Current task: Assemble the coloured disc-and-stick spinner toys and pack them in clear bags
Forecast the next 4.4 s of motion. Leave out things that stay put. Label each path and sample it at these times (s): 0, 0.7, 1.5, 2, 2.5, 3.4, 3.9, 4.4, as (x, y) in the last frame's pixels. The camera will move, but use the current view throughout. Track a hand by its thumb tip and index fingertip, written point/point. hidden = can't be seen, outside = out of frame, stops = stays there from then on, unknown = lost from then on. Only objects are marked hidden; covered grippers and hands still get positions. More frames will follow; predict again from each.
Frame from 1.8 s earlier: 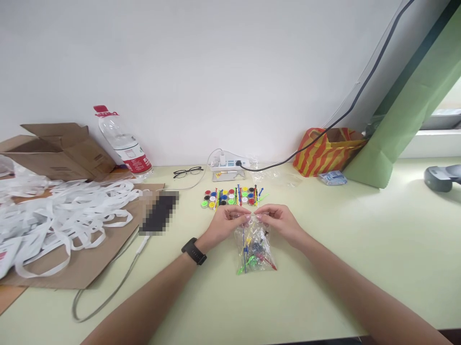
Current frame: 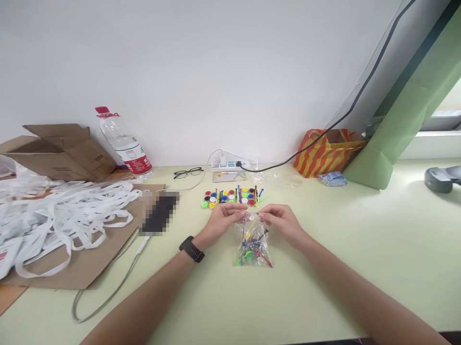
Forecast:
left hand: (247, 213)/(248, 209) (251, 217)/(252, 218) (247, 216)/(245, 217) (246, 215)/(245, 214) (245, 214)/(245, 216) (248, 216)/(247, 219) (244, 214)/(245, 213) (249, 217)/(249, 210)
right hand: (259, 215)/(258, 217) (256, 218)/(255, 221) (259, 214)/(256, 216) (260, 215)/(254, 211) (263, 213)/(255, 208) (258, 216)/(255, 217) (261, 215)/(254, 212) (256, 217)/(254, 223)

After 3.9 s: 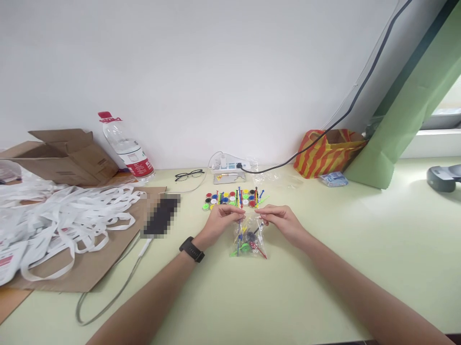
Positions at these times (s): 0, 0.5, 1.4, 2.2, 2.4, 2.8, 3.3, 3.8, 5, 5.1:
clear bag of spinner toys: (249, 237) (252, 240) (250, 249) (251, 241) (255, 242) (258, 250) (253, 241) (258, 238) (252, 239) (254, 239)
left hand: (245, 215)/(246, 213) (250, 218)/(250, 211) (254, 225)/(256, 228) (250, 217)/(247, 220) (251, 222)/(249, 223) (254, 228)/(250, 230) (251, 221)/(248, 223) (250, 220)/(248, 220) (252, 218)/(252, 216) (253, 219)/(254, 223)
right hand: (262, 216)/(255, 213) (257, 218)/(255, 224) (254, 224)/(256, 232) (260, 218)/(257, 221) (258, 219)/(258, 223) (257, 224)/(259, 230) (261, 222)/(258, 222) (263, 216)/(257, 214) (258, 219)/(254, 227) (258, 219)/(256, 228)

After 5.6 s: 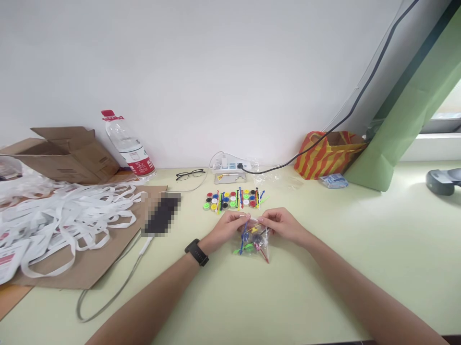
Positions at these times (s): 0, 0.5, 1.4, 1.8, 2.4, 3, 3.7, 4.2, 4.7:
clear bag of spinner toys: (253, 239) (252, 244) (263, 243) (284, 228) (309, 215) (332, 203) stops
left hand: (252, 216)/(252, 230) (256, 224)/(254, 234) (256, 226)/(254, 230) (260, 231)/(258, 231) (260, 229)/(258, 230) (260, 229)/(257, 235) (254, 223)/(255, 218) (254, 222)/(256, 219) (248, 219)/(252, 214)
right hand: (259, 220)/(263, 229) (257, 222)/(263, 231) (263, 224)/(262, 228) (283, 211)/(286, 216) (321, 206)/(321, 208) (257, 215)/(255, 197) (257, 218)/(253, 214) (246, 211)/(240, 198) (259, 224)/(248, 214)

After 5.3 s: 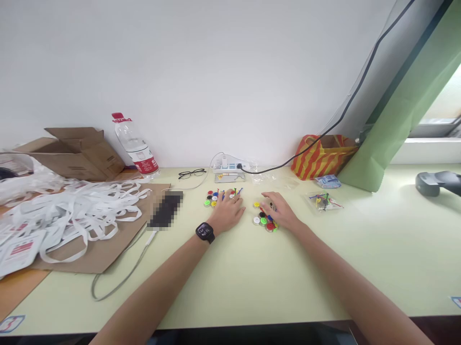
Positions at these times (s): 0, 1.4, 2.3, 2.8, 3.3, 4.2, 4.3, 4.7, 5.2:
red disc: (270, 226) hidden hidden hidden (273, 213) (245, 210) (246, 210) (246, 213) (248, 214)
red stick: hidden (263, 199) (265, 198) hidden hidden (266, 201) (269, 201) (251, 206) (254, 213)
green disc: (264, 220) hidden (242, 228) (256, 215) (262, 211) hidden hidden hidden hidden
white disc: (256, 219) hidden (251, 208) (255, 205) (259, 201) stops
yellow disc: (256, 204) (256, 204) (270, 201) (270, 199) (270, 195) stops
blue disc: (269, 218) hidden (272, 206) hidden hidden (278, 205) stops
left hand: (246, 209)/(247, 203) (261, 235)/(268, 221) (245, 233)/(256, 222) (250, 226)/(258, 218) (257, 233)/(264, 216) (247, 211)/(249, 210) (247, 213)/(249, 210) (253, 222)/(252, 214) (252, 217)/(254, 216)
right hand: (263, 205)/(261, 196) (271, 203)/(269, 206) (266, 207)/(265, 202) (262, 210)/(258, 201) (274, 214)/(278, 214) (260, 201)/(253, 206) (263, 200)/(257, 206) (256, 212)/(253, 215) (253, 216)/(250, 210)

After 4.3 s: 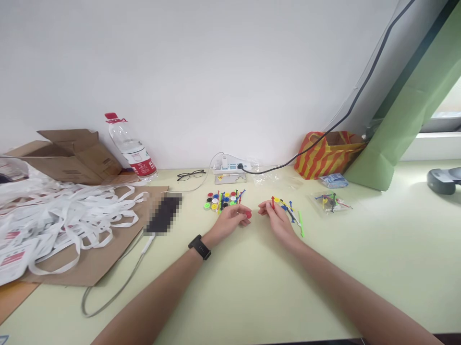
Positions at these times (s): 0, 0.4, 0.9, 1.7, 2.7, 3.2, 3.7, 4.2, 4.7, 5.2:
red stick: (273, 203) (254, 209) (257, 216) (255, 216) (248, 213) (249, 214) (248, 214) (245, 214) (242, 213) (242, 218)
left hand: (250, 216)/(252, 213) (256, 227)/(256, 217) (256, 221)/(258, 220) (254, 219)/(256, 216) (249, 212)/(250, 208) (250, 213)/(252, 209) (249, 211)/(252, 211) (244, 203)/(244, 215) (246, 205)/(240, 220) (246, 205)/(241, 221)
right hand: (267, 202)/(261, 208) (259, 216)/(257, 218) (257, 220)/(253, 214) (258, 218)/(257, 221) (269, 209)/(284, 227) (260, 214)/(265, 220) (262, 211)/(267, 218) (262, 215)/(267, 221) (259, 220)/(253, 203) (259, 219)/(257, 218)

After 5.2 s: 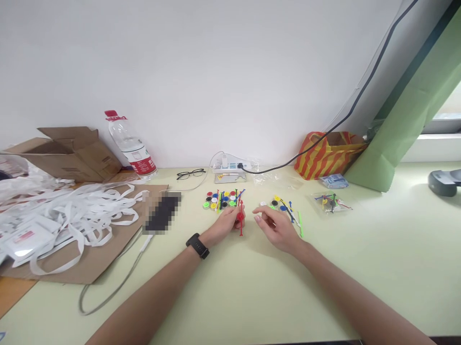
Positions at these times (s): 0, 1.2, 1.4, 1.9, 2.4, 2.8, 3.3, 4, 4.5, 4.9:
red disc: (241, 217) (241, 217) (241, 215) (242, 217) (243, 219) (248, 222) (251, 226) (254, 217) (254, 210) (256, 207)
red stick: (241, 218) (244, 219) (243, 218) (242, 218) (243, 219) (248, 224) (252, 228) (254, 217) (255, 208) (256, 207)
left hand: (246, 205)/(241, 220) (247, 207)/(240, 220) (246, 205)/(239, 219) (248, 206)/(240, 220) (248, 206)/(241, 222) (253, 211)/(248, 224) (257, 223)/(259, 222) (255, 220)/(256, 218) (257, 232)/(261, 213) (258, 232)/(258, 228)
right hand: (258, 219)/(256, 218) (257, 216)/(253, 221) (263, 208)/(277, 239) (260, 215)/(272, 230) (255, 226)/(251, 227) (254, 227)/(249, 224) (277, 211)/(276, 213) (296, 213)/(296, 214) (296, 215)/(297, 215) (299, 211)/(298, 213)

